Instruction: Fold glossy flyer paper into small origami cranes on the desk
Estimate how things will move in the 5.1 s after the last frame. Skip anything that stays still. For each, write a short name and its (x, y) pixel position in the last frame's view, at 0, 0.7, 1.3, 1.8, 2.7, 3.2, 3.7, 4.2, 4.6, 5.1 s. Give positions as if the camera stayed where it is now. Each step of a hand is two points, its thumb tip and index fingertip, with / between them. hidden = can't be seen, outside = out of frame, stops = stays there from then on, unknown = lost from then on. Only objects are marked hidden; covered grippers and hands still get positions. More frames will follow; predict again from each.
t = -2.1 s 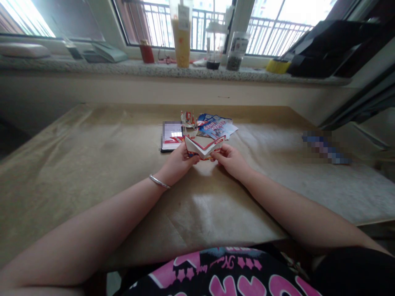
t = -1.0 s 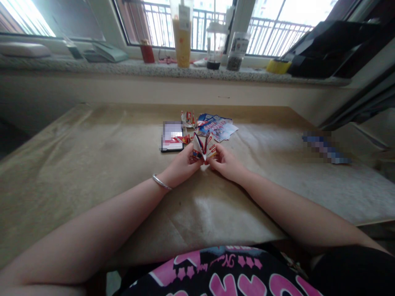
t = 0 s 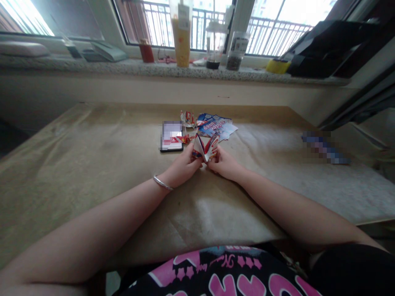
partly folded red and white flyer paper: (206, 150) (204, 152) (204, 156) (204, 158) (205, 161) (205, 162) (206, 163) (205, 161) (205, 156) (204, 157)
left hand: (205, 160)/(205, 149) (208, 154)/(202, 154) (207, 154)/(200, 154) (207, 152)/(201, 152) (206, 154)/(202, 152) (206, 157)/(205, 156) (209, 157)/(205, 157) (206, 159)/(205, 156) (206, 160)/(206, 152) (205, 159)/(202, 158)
right hand: (205, 165)/(204, 153) (204, 155)/(207, 154) (208, 151)/(210, 152) (208, 152)/(210, 152) (208, 153)/(211, 154) (205, 157)/(209, 157) (208, 158)/(210, 158) (207, 158)/(208, 158) stops

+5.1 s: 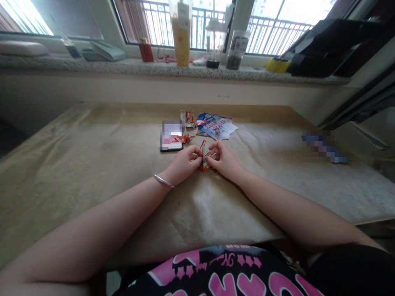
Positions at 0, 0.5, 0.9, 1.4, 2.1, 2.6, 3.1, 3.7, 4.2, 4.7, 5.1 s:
left hand: (205, 159)/(202, 157) (207, 158)/(203, 156) (204, 159)/(203, 151) (201, 160)/(203, 155) (201, 162)/(204, 160) (201, 163)/(205, 161) (201, 164)/(202, 162) (197, 163)/(200, 163) (199, 165)/(204, 164) stops
right hand: (204, 158)/(209, 151) (204, 158)/(208, 152) (205, 157)/(207, 152) (206, 158)/(204, 152) (203, 166)/(204, 156) (204, 169)/(205, 157) (205, 171)/(205, 157) (207, 162)/(200, 155) (205, 161)/(202, 148) (208, 161)/(202, 160) (208, 160)/(201, 154)

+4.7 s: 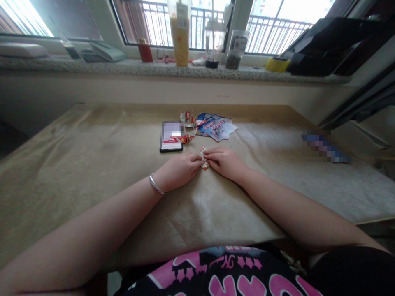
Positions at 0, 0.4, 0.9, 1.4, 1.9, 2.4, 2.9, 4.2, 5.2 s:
left hand: (198, 168)/(206, 164) (199, 167)/(206, 165) (197, 167)/(206, 165) (197, 166)/(202, 167) (195, 166)/(199, 167) (193, 166)/(199, 166) (197, 167)/(200, 166) (192, 160)/(193, 160) (191, 159)/(194, 162)
right hand: (207, 161)/(201, 160) (207, 160)/(200, 154) (208, 159)/(200, 151) (209, 158)/(206, 155) (209, 160)/(208, 156) (209, 160)/(209, 158) (205, 170)/(201, 158) (210, 161)/(210, 163) (209, 160)/(209, 161)

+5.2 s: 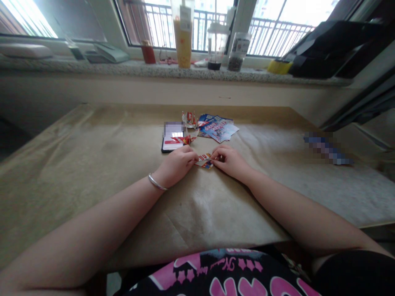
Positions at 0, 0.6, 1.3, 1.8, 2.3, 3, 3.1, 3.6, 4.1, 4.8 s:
left hand: (194, 160)/(197, 163) (195, 160)/(197, 162) (196, 160)/(194, 163) (193, 160)/(191, 162) (191, 160)/(190, 162) (193, 162)/(198, 163) (193, 163)/(196, 164) (197, 162)/(199, 165) (192, 162)/(199, 163) (202, 164)/(200, 165)
right hand: (212, 161)/(212, 162) (210, 163)/(213, 161) (213, 161)/(212, 162) (214, 162)/(213, 162) (216, 161)/(213, 161) (213, 162)/(207, 158) (213, 162)/(207, 161) (215, 162)/(214, 163) (213, 169)/(210, 167) (211, 162)/(211, 163)

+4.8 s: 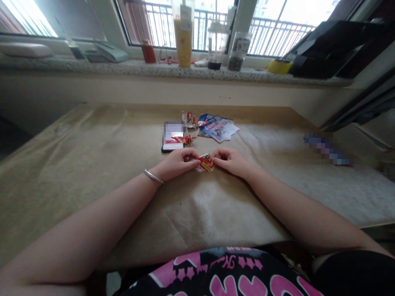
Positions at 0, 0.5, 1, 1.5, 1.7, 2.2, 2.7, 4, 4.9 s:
left hand: (202, 163)/(200, 164) (195, 163)/(199, 164) (195, 165)/(198, 168) (196, 168)/(201, 170) (194, 168)/(201, 170) (196, 163)/(202, 167) (194, 159)/(202, 161) (201, 166)/(206, 161) (202, 166)/(204, 162)
right hand: (211, 161)/(210, 163) (213, 162)/(210, 163) (213, 163)/(212, 166) (216, 164)/(213, 167) (217, 163)/(213, 165) (215, 163)/(210, 164) (213, 162)/(207, 161) (209, 160)/(204, 151) (211, 158)/(211, 154)

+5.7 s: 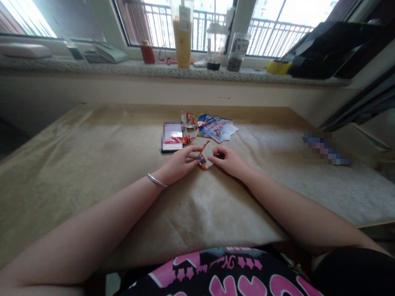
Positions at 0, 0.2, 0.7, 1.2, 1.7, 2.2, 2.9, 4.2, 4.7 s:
left hand: (200, 161)/(204, 151) (201, 158)/(201, 146) (202, 159)/(205, 146) (201, 155)/(200, 148) (199, 155)/(197, 148) (200, 157)/(199, 152) (198, 158)/(197, 154) (195, 160)/(197, 158) (196, 160)/(203, 161)
right hand: (209, 158)/(212, 159) (207, 158)/(212, 156) (207, 152)/(212, 150) (203, 155)/(207, 151) (203, 158)/(206, 158) (205, 155)/(210, 156) (206, 157)/(205, 152) (208, 161)/(210, 161) (210, 161)/(203, 162)

